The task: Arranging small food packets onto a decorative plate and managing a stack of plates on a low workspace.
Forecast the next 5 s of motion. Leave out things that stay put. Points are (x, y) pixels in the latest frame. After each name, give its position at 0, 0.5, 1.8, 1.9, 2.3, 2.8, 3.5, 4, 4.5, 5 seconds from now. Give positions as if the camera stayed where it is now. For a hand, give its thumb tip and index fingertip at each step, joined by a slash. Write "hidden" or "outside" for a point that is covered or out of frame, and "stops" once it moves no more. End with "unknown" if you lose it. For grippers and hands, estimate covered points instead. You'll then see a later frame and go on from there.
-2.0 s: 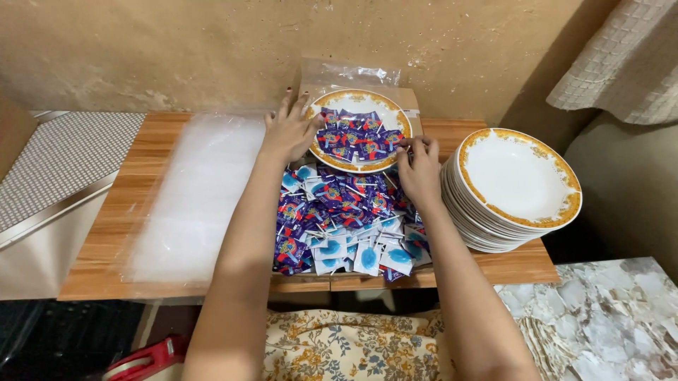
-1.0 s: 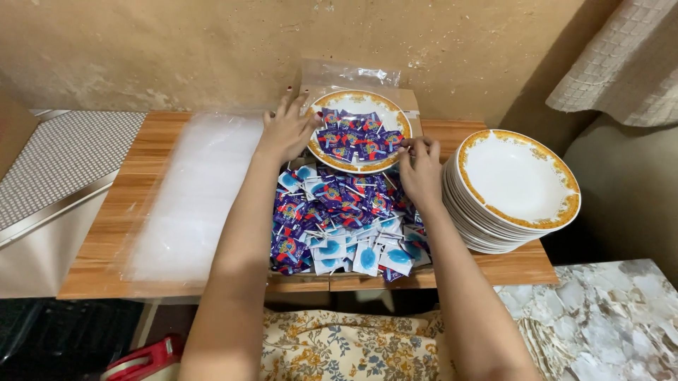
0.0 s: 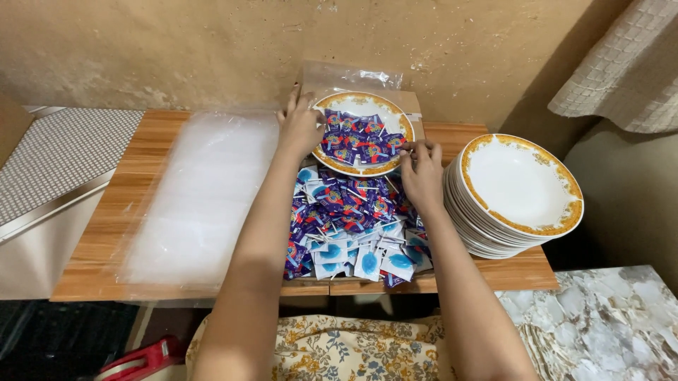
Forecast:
purple candy packet: hidden hidden hidden hidden hidden hidden hidden (318, 187) (322, 145) (323, 141)
purple candy packet: hidden hidden hidden hidden hidden hidden hidden (369, 181) (387, 143) (387, 141)
left hand: (322, 127)/(322, 123) (317, 125)/(317, 125) (137, 177)/(133, 174) (107, 191)/(102, 188) (54, 209)/(47, 204) (212, 183)/(209, 186) (318, 212)/(327, 190) (318, 190)/(321, 182) (308, 157)/(314, 148) (312, 152)/(316, 137)
right hand: (403, 153)/(403, 150) (403, 154)/(403, 150) (399, 162)/(401, 158) (399, 163)/(400, 158) (396, 163)/(397, 159) (385, 164)/(389, 163) (377, 221)/(381, 196) (373, 197)/(370, 182) (380, 170)/(376, 160) (370, 169)/(365, 160)

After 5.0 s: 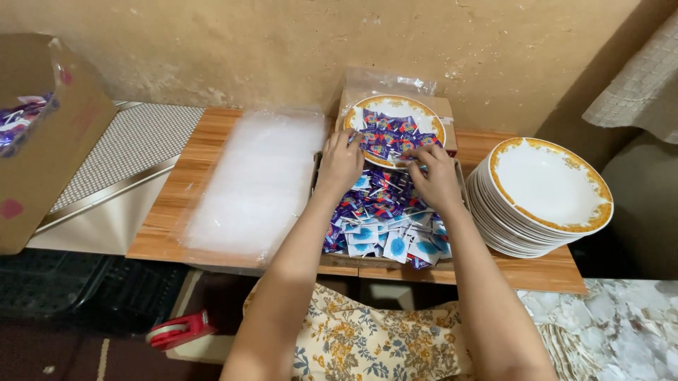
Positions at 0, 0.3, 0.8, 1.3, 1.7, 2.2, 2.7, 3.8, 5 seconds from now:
purple candy packet: hidden hidden hidden hidden hidden (362, 182) (364, 151) (368, 147) (376, 143)
purple candy packet: hidden hidden hidden hidden hidden (431, 194) (444, 177) (422, 162) (432, 165)
left hand: (357, 148)/(361, 135) (366, 150)/(365, 134) (363, 157)/(364, 142) (349, 199)/(353, 180) (350, 196)/(354, 182) (356, 195)/(364, 182) (363, 156)/(366, 147) (362, 157)/(362, 153) (371, 155)/(372, 152)
right hand: (409, 165)/(405, 156) (401, 168)/(399, 154) (407, 166)/(401, 153) (434, 187)/(439, 184) (425, 218)/(428, 187) (432, 211)/(425, 190) (442, 164)/(440, 161) (422, 174)/(425, 164) (442, 175)/(448, 174)

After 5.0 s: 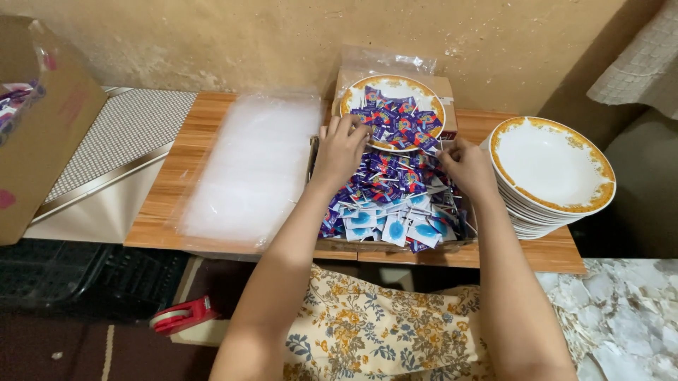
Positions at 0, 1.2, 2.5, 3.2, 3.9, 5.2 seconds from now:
purple candy packet: (373, 125) (384, 113) (392, 110) (375, 124) (372, 123) hidden
purple candy packet: (430, 147) (408, 118) (408, 113) (411, 128) (418, 129) hidden
left hand: (367, 137)/(369, 134) (376, 114)/(376, 112) (383, 113)/(382, 116) (368, 127)/(364, 133) (333, 175)/(334, 156) (346, 150)/(336, 129)
right hand: (441, 157)/(446, 156) (417, 121)/(421, 122) (409, 115)/(411, 113) (420, 134)/(420, 129) (417, 188)/(413, 177) (416, 164)/(425, 163)

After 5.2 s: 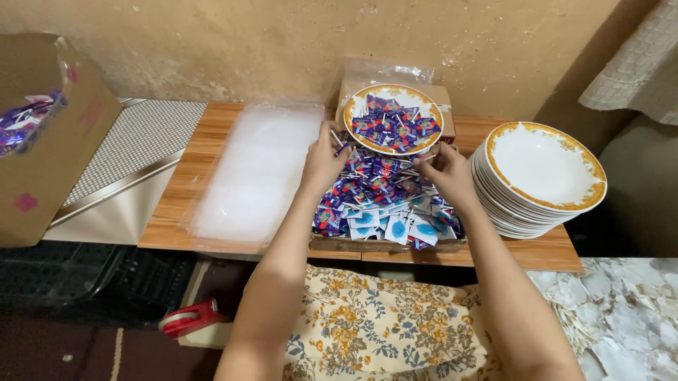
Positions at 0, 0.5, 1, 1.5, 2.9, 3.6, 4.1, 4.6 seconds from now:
purple candy packet: (347, 151) (347, 161) (354, 150) (350, 124) (349, 115) (363, 112) (368, 114) (371, 120)
purple candy packet: (421, 163) (401, 177) (413, 158) (418, 138) (408, 127) stops
left hand: (351, 151)/(341, 132) (335, 161)/(338, 157) (334, 147)/(336, 146) (335, 130)/(335, 130) (341, 118)/(339, 119) (349, 119)/(351, 120) (358, 122)/(359, 122) (360, 124)/(363, 120)
right hand: (418, 164)/(426, 162) (427, 182)/(426, 177) (432, 170)/(433, 163) (430, 151)/(432, 150) (417, 124)/(419, 124) (412, 129)/(415, 126) stops

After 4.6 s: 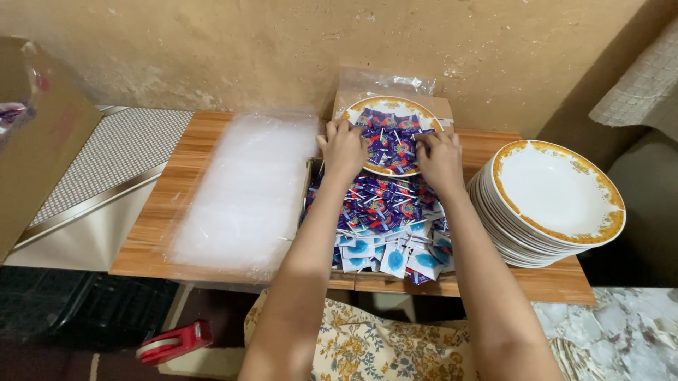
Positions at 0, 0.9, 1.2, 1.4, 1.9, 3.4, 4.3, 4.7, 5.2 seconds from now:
purple candy packet: (410, 141) (407, 154) (407, 154) (407, 154) (407, 154) hidden hidden hidden hidden
purple candy packet: hidden hidden hidden hidden (349, 188) (327, 153) (336, 156) (336, 155) (338, 150)
purple candy packet: hidden hidden hidden hidden (435, 233) (433, 183) (443, 175) (439, 175) (433, 175)
left hand: (359, 140)/(362, 135) (343, 157)/(344, 156) (340, 177)/(340, 169) (347, 188)/(345, 174) (352, 193)/(346, 174) (329, 155)/(320, 150) (319, 155)/(321, 148) (326, 155)/(327, 152) (328, 153)/(329, 149)
right hand: (420, 146)/(416, 141) (426, 216)/(427, 208) (443, 264)/(443, 239) (442, 246)/(440, 234) (440, 247)/(438, 236) (437, 180)/(442, 162) (452, 185)/(449, 165) (448, 178)/(445, 166) (438, 181)/(435, 167)

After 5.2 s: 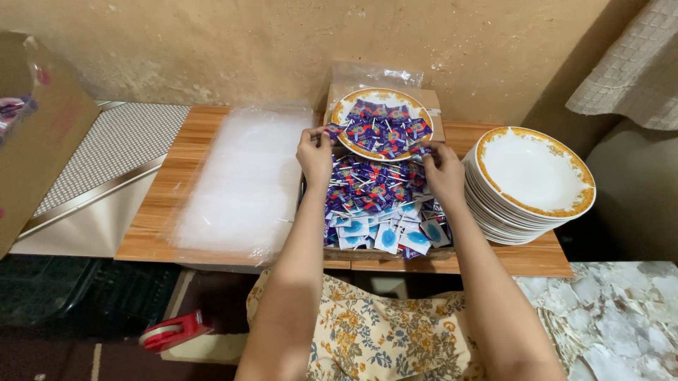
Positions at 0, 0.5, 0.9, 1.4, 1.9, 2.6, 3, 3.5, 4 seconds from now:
purple candy packet: (334, 131) (336, 129) (336, 126) (333, 126) (342, 127) (344, 124) (347, 125) (356, 125) (356, 129)
purple candy packet: (421, 151) (418, 150) (417, 150) (417, 151) (418, 150) (413, 144) (411, 137) (413, 126) (416, 129)
left hand: (324, 134)/(325, 130) (327, 129)/(328, 125) (328, 127)/(329, 123) (324, 128)/(324, 125) (335, 136)/(336, 128) (347, 141)/(350, 129) (348, 142)/(350, 129) (353, 146)/(357, 134) (342, 151)/(345, 148)
right hand: (425, 157)/(422, 145) (422, 158)/(419, 144) (420, 158)/(418, 145) (420, 158)/(418, 145) (419, 158)/(416, 144) (410, 160)/(408, 143) (406, 155)/(407, 141) (403, 145)/(407, 135) (408, 163)/(409, 154)

